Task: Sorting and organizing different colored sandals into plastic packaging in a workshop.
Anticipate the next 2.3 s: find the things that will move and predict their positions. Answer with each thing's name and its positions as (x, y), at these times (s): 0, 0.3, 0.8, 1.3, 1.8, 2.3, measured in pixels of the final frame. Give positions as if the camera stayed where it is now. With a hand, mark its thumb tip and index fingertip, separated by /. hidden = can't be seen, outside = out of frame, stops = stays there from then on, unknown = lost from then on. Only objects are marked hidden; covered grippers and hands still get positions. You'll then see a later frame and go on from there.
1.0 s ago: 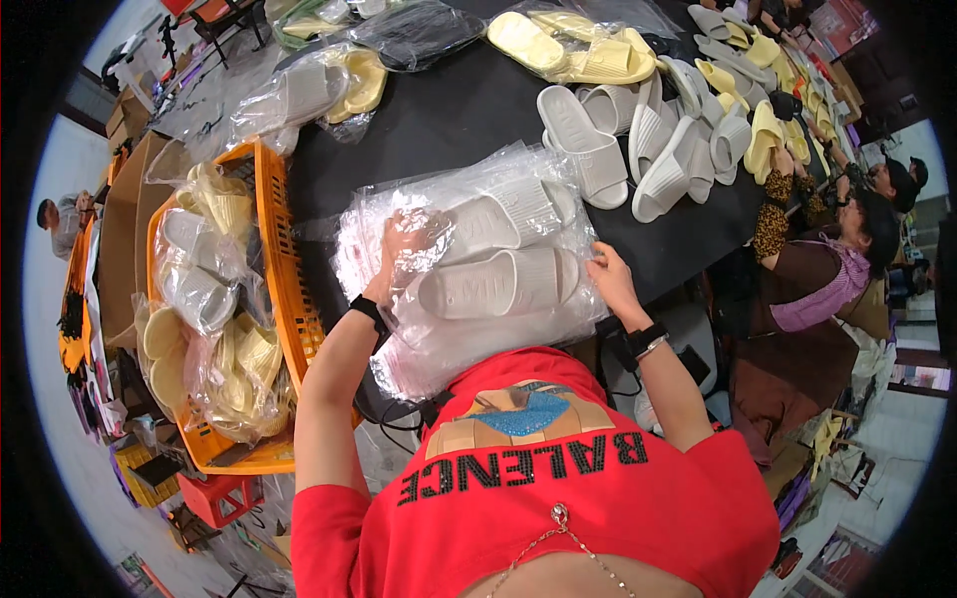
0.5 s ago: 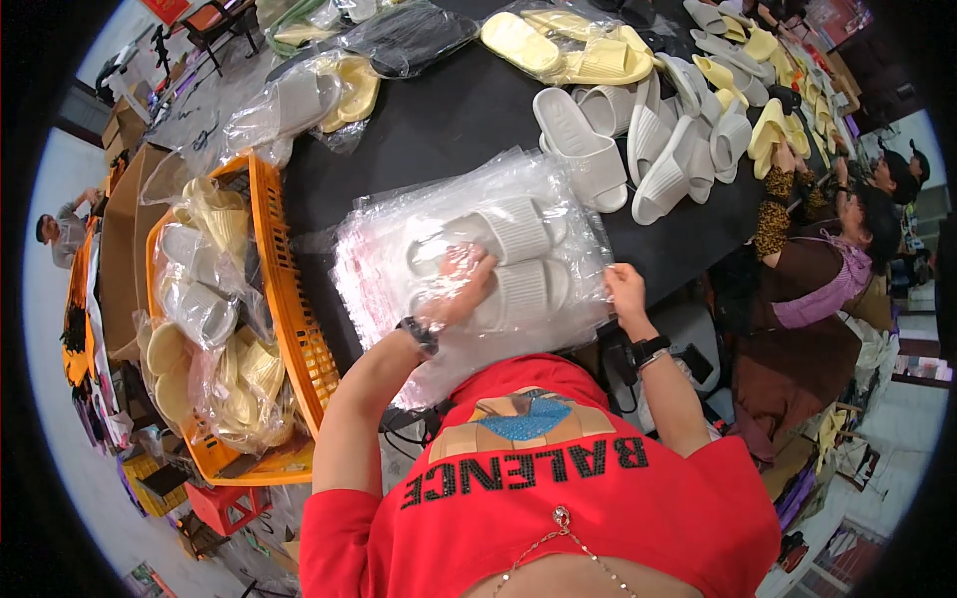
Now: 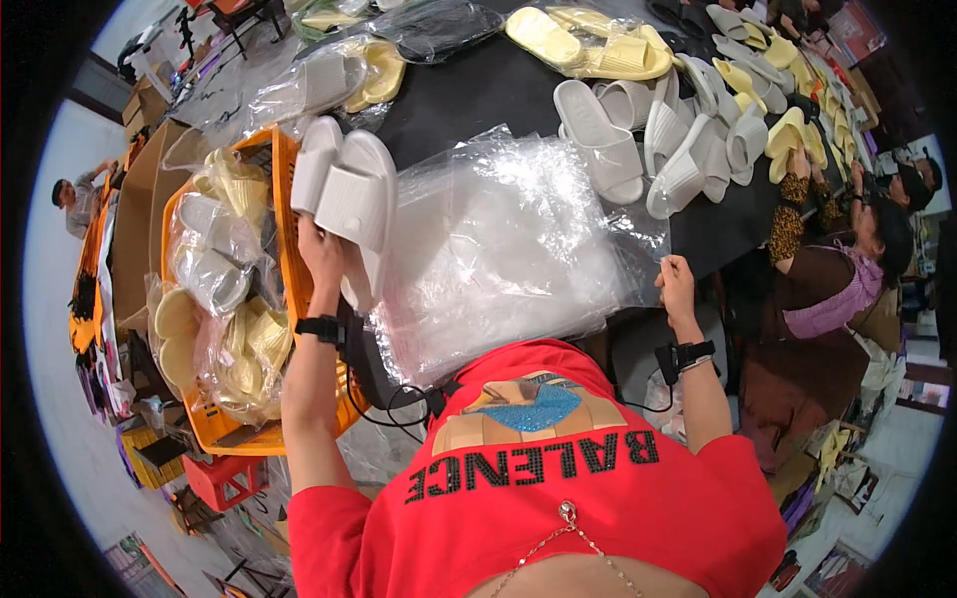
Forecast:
pair of light gray sandals: (344, 202) (394, 158) (423, 246) (512, 216) (464, 206) (535, 249)
clear plastic bag: (531, 247) (499, 255) (488, 260) (490, 248) stops
left hand: (327, 221)/(320, 204) (364, 174)/(355, 152) (412, 254)/(409, 243) (515, 227)/(520, 211) (450, 218)/(453, 205) (506, 261)/(515, 253)
right hand: (663, 262)/(661, 265) (617, 250)/(618, 245) (594, 282)/(604, 256) (530, 309)/(534, 279) (526, 318)/(523, 284) (571, 263)/(589, 218)

